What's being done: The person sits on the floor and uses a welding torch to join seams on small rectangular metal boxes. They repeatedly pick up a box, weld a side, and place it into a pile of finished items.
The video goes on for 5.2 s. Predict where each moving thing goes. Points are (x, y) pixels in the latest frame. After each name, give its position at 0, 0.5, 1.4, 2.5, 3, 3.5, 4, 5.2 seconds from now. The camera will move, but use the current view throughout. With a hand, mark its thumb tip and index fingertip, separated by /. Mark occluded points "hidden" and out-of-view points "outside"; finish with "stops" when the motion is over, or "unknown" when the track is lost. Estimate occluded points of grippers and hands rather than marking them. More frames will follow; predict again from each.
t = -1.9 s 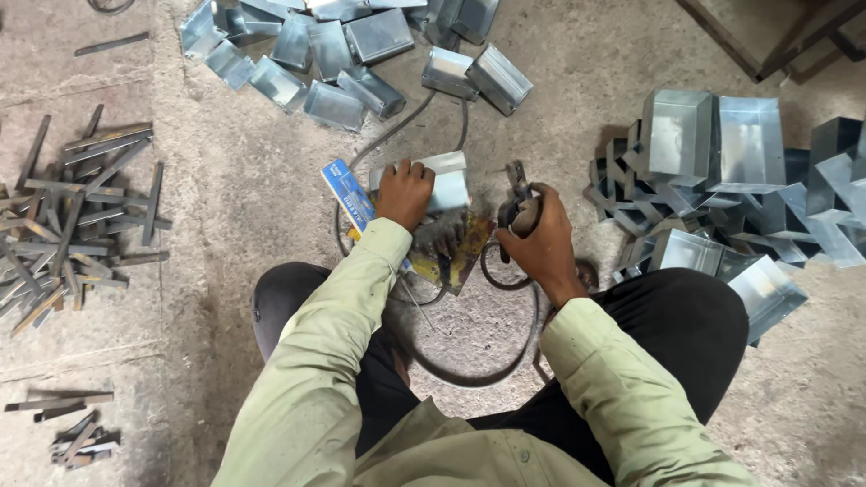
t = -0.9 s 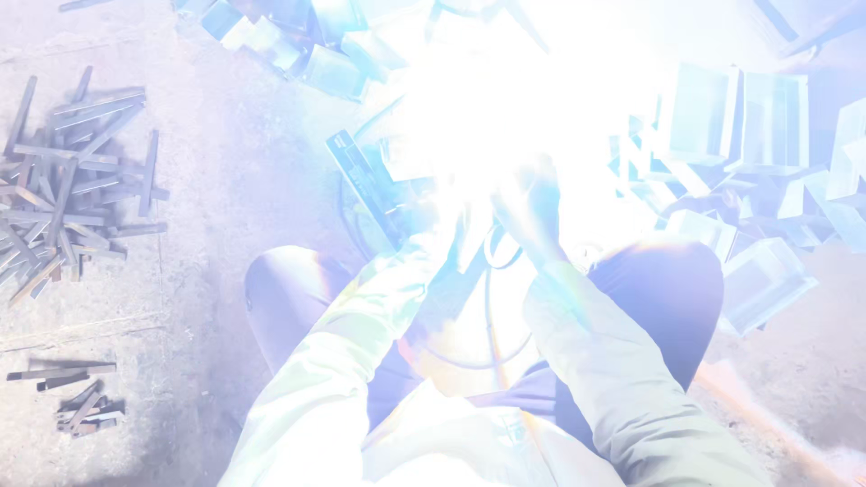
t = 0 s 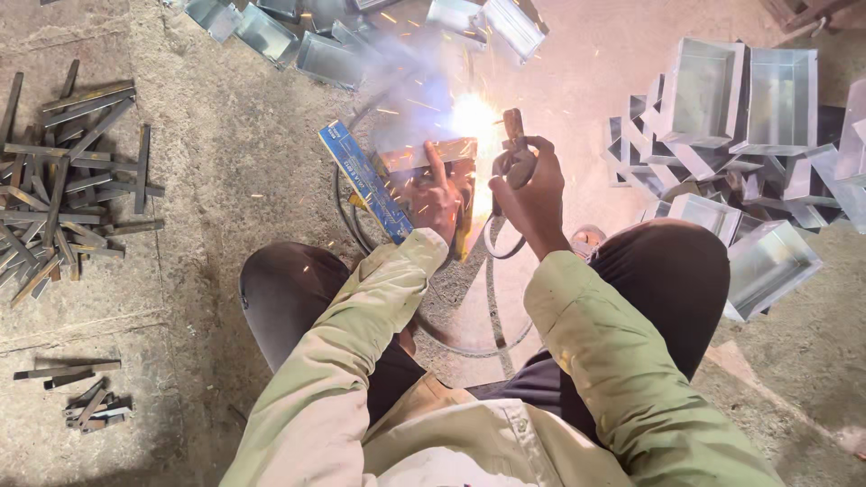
welding electrode holder: (517, 158) (524, 144) (420, 192) (455, 152) (549, 130) (613, 197) (806, 228) (666, 191)
galvanized metal box: (428, 157) (426, 143) (455, 148) (435, 151) (443, 140) outside hidden hidden
galvanized metal box: (769, 268) (769, 268) (769, 268) (769, 268) (769, 268) (769, 268) (769, 268) (469, 160)
left hand: (439, 186)/(431, 167) (446, 187)/(448, 147) (446, 192)/(467, 167) (471, 186)/(472, 171) (438, 135)/(439, 118) (336, 17)/(326, 6) (657, 222)/(671, 190) (423, 174)/(434, 154)
right hand: (496, 177)/(521, 141) (500, 166)/(536, 129) (420, 223)/(427, 174) (438, 185)/(463, 139) (525, 155)/(571, 118) (603, 195)/(636, 176) (850, 246)/(787, 195) (668, 205)/(668, 171)

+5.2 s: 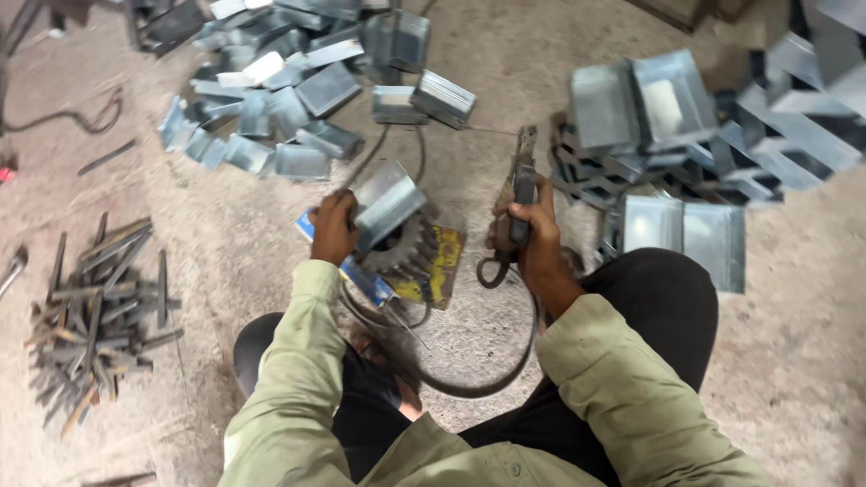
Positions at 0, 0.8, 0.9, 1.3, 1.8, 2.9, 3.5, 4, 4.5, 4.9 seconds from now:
welding electrode holder: (520, 196) (429, 197) (428, 195) (424, 196) (422, 192) (424, 192) (404, 189) (359, 240) (346, 239) (352, 235)
galvanized metal box: (383, 204) (364, 204) (363, 203) (363, 203) (362, 199) (368, 204) (369, 203) (397, 201) (400, 192) (389, 197)
left hand: (352, 224)/(356, 206) (378, 237)/(376, 201) (378, 235)/(373, 201) (382, 234)/(371, 203) (382, 236)/(370, 201) (390, 235)/(383, 218) (401, 235)/(391, 213) (441, 251)/(431, 235) (438, 258)/(430, 244) (437, 262)/(430, 249)
right hand: (518, 207)/(521, 180) (416, 225)/(437, 176) (417, 225)/(436, 176) (414, 225)/(432, 177) (410, 220)/(429, 176) (418, 227)/(429, 185) (394, 224)/(415, 174) (372, 271)/(355, 221) (353, 263)/(326, 225) (356, 263)/(341, 222)

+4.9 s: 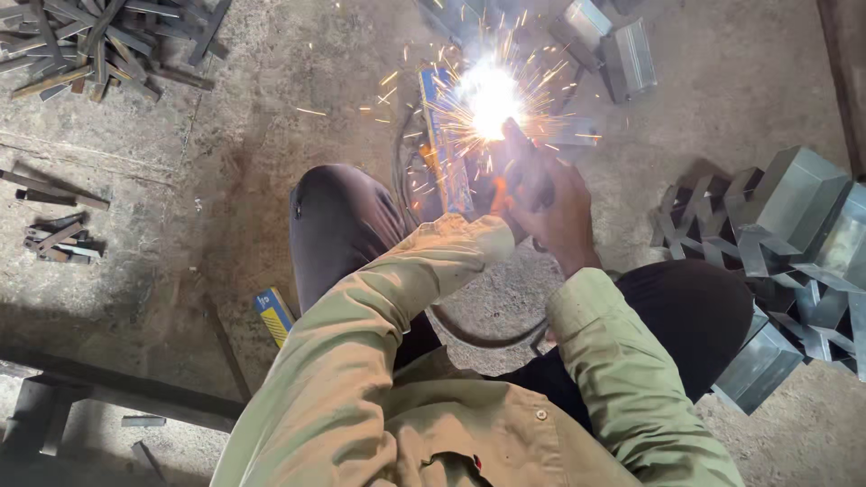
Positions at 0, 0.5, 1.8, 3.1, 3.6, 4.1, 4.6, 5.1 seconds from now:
welding electrode holder: (525, 169) (627, 145) (613, 155) (624, 135) (534, 130) stops
galvanized metal box: (540, 140) (536, 140) (563, 115) stops
left hand: (521, 227)/(519, 209) (542, 149)/(546, 134) (538, 112)/(548, 76) (488, 40)/(499, 13) (453, 11)/outside unknown
right hand: (508, 198)/(524, 147) (589, 174)/(653, 141) (574, 171)/(638, 145) (584, 155)/(647, 133) (508, 161)/(554, 118) (503, 160)/(546, 117) stops

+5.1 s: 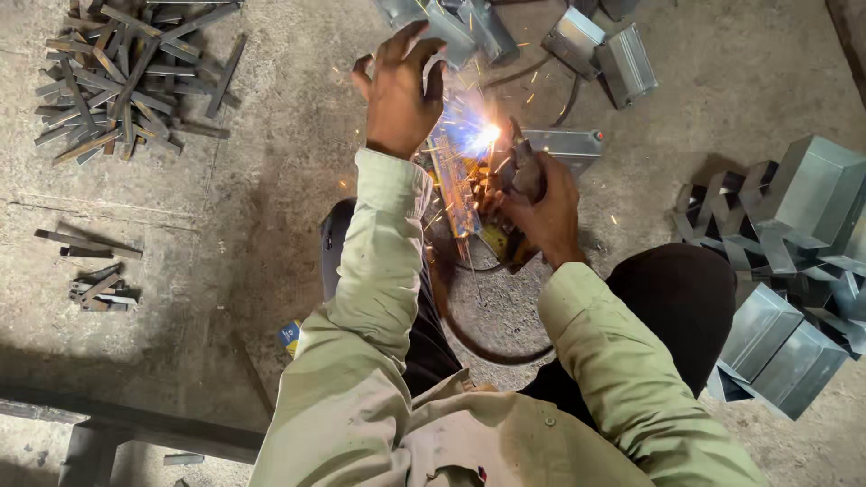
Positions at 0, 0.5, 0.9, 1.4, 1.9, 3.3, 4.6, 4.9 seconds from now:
welding electrode holder: (522, 165) (556, 150) (673, 168) (763, 243) (772, 251) (688, 198) (567, 167) (563, 168)
galvanized metal box: (548, 152) (548, 152) (543, 149) (546, 153) outside hidden hidden hidden
galvanized metal box: (813, 191) (813, 191) (813, 191) (813, 191) (813, 191) (478, 156) (494, 130) (494, 130)
left hand: (437, 69)/(439, 45) (470, 107)/(475, 59) (529, 172)/(549, 123) (518, 161)/(535, 140) outside (547, 141)/(524, 138) (439, 76)/(434, 61) (436, 76)/(433, 68)
right hand: (501, 195)/(533, 148) (527, 170)/(581, 139) (642, 176)/(700, 169) (728, 252)/(785, 249) (753, 258)/(789, 251) (657, 208)/(708, 200) (538, 191)/(586, 150) (536, 192)/(582, 150)

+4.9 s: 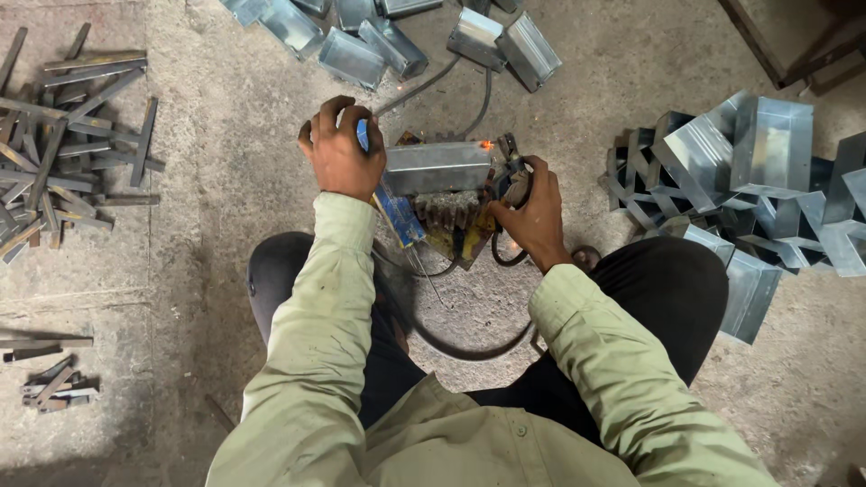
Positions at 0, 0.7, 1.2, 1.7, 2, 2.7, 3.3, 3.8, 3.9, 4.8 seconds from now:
welding electrode holder: (513, 179) (511, 182) (524, 163) (435, 180) (426, 181) (426, 180) (524, 145) (594, 169) (609, 169) (550, 174)
galvanized metal box: (436, 168) (436, 168) (436, 168) (436, 168) (436, 168) (436, 168) (455, 173) (459, 170) (465, 166) (470, 156)
left hand: (372, 123)/(368, 116) (375, 124)/(368, 116) (364, 115)/(357, 108) (343, 112)/(336, 103) (337, 115)/(331, 106) (339, 114)/(331, 106) (455, 163)/(446, 128) (473, 184)/(473, 174) (482, 173)/(473, 150) (464, 175)/(464, 158)
right hand: (494, 206)/(526, 158) (493, 209)/(523, 162) (500, 189)/(538, 151) (426, 212)/(442, 160) (420, 214)/(434, 161) (421, 214)/(430, 160) (506, 169)/(540, 128) (571, 192)/(616, 152) (577, 193)/(624, 155) (528, 198)/(568, 157)

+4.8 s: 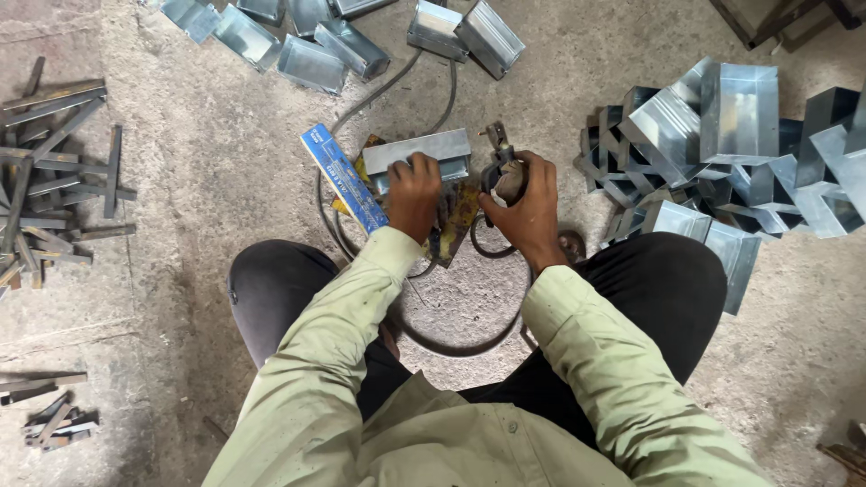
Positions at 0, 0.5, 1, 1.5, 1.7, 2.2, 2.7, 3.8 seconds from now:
left hand: (420, 177)/(418, 160) (436, 198)/(431, 194) (444, 203)/(443, 188) (451, 205)/(443, 188) (445, 208)/(436, 201) (441, 211)/(438, 198) (446, 208)/(442, 196) (451, 202)/(441, 199)

